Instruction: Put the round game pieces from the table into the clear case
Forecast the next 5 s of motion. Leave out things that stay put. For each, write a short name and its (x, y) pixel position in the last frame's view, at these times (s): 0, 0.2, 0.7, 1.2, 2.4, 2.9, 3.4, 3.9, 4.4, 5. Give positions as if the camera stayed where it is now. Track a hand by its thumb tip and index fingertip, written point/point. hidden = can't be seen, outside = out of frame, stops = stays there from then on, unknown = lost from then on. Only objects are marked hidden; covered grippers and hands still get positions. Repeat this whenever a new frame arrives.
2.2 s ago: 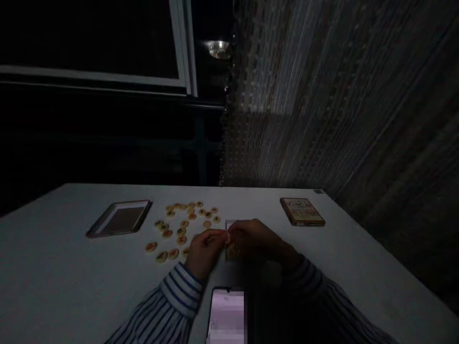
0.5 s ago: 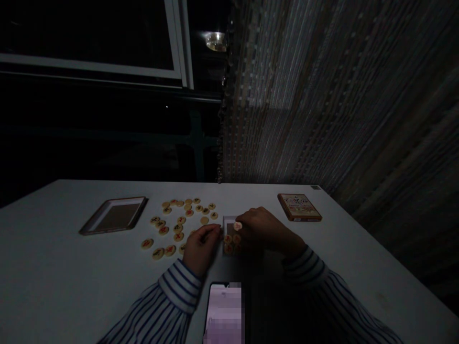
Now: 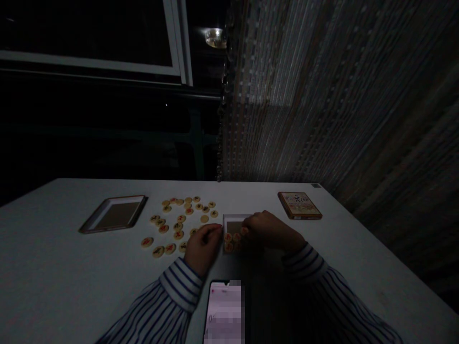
left hand: (222, 230)/(222, 229) (223, 230)/(222, 229) (223, 232)/(223, 230) (222, 231)/(223, 230) (222, 232)/(223, 231) (222, 233)/(223, 231) (223, 235)/(223, 231) (225, 239)/(227, 235) (214, 233)/(216, 230) (164, 223)/(166, 223)
right hand: (246, 232)/(248, 232) (249, 233)/(250, 234) (247, 235)/(251, 235) (249, 236)/(251, 237) (249, 237)/(252, 238) (252, 222)/(254, 224) (252, 222)/(251, 223) (251, 222)/(249, 222) (242, 220)/(242, 222) (220, 226)/(217, 225)

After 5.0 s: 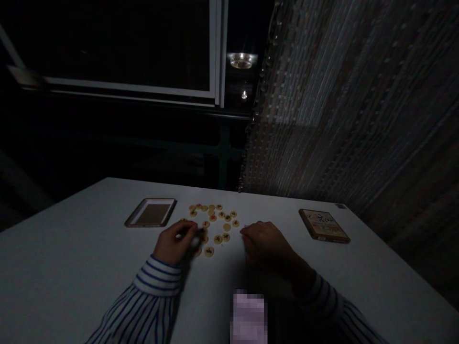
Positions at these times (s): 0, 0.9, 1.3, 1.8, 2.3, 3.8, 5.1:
round wooden game piece with red character: (197, 251) (197, 251) (196, 251) (197, 246) (204, 243) (241, 234) (259, 242)
left hand: (197, 227)/(197, 227) (197, 257)/(199, 243) (197, 256)/(199, 247) (198, 250)/(200, 242) (204, 248)/(207, 240) (246, 236)/(239, 233) (260, 239)/(257, 241)
right hand: (246, 237)/(242, 235) (216, 249)/(213, 247) (217, 251)/(214, 250) (216, 253)/(215, 255) (220, 248)/(217, 248) (264, 230)/(259, 224) (262, 245)/(259, 242)

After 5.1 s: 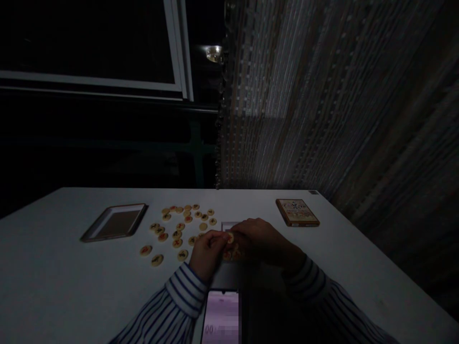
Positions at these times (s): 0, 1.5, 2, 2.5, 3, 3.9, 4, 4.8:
round wooden game piece with red character: (229, 238) (240, 230) (251, 238) (252, 241) (251, 243) stops
left hand: (231, 234)/(230, 237) (220, 235)/(221, 232) (221, 243)/(226, 238) stops
right hand: (234, 240)/(232, 237) (243, 233)/(240, 229) (254, 243)/(252, 237) (256, 243)/(253, 239) (254, 243)/(253, 240) (256, 245)/(253, 242) (256, 245)/(253, 241) (254, 233)/(254, 234)

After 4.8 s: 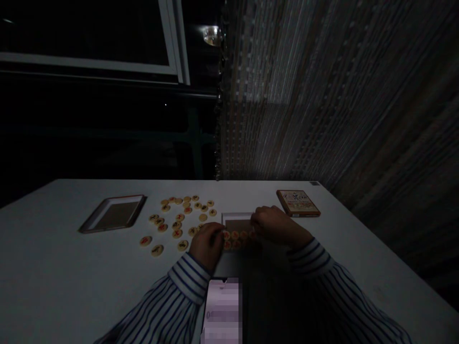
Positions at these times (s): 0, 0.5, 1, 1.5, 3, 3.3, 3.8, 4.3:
round wooden game piece with red character: (172, 199) (172, 199) (172, 199) (172, 199) (171, 199) (171, 199) (168, 196) (161, 203)
left hand: (220, 233)/(224, 228) (219, 232)/(223, 227) (212, 227)/(215, 223) (162, 211)/(164, 206) (154, 216)/(157, 209) (154, 216)/(157, 208) (153, 215)/(157, 208) (154, 208)/(159, 204)
right hand: (255, 223)/(255, 225) (255, 220)/(255, 223) (251, 220)/(252, 223) (223, 212)/(221, 214) (174, 202)/(175, 199) (172, 202)/(174, 199) (170, 198)/(171, 196) (164, 207)/(160, 203)

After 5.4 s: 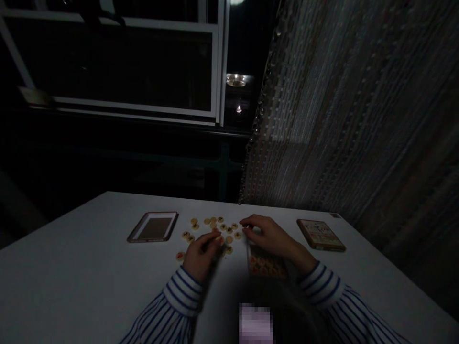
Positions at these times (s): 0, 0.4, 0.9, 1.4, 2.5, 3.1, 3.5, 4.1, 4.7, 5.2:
round wooden game piece with red character: (218, 238) (238, 245) (251, 242) (256, 239) (257, 247) (260, 245) (261, 246) (271, 239) (274, 241) (275, 241)
left hand: (221, 239)/(221, 234) (241, 245)/(241, 241) (250, 240)/(248, 236) (261, 239)/(255, 235) (257, 247)/(254, 244) (257, 245)/(255, 243) (257, 245)/(255, 244) (249, 248)/(250, 244) (248, 254)/(252, 247) (247, 255)/(253, 249)
right hand: (245, 230)/(239, 225) (260, 231)/(254, 227) (268, 231)/(260, 227) (275, 230)/(267, 226) (270, 241)/(262, 238) (262, 249)/(255, 244) (262, 251)/(257, 246) (273, 243)/(268, 239) (276, 246)/(274, 244) (276, 246)/(275, 244)

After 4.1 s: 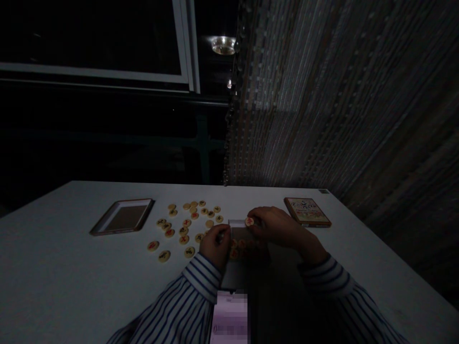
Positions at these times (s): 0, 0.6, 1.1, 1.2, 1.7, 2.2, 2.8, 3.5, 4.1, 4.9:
round wooden game piece with red character: (250, 222) (254, 224) (255, 224) (256, 224) (255, 227) (257, 229) (259, 231) stops
left hand: (229, 231)/(230, 227) (228, 238)/(233, 230) stops
right hand: (253, 225)/(249, 221) (257, 228)/(256, 226) (258, 227)/(257, 225) (258, 228)/(257, 226) (258, 230)/(258, 228) (259, 231)/(258, 230) (263, 234)/(259, 231) stops

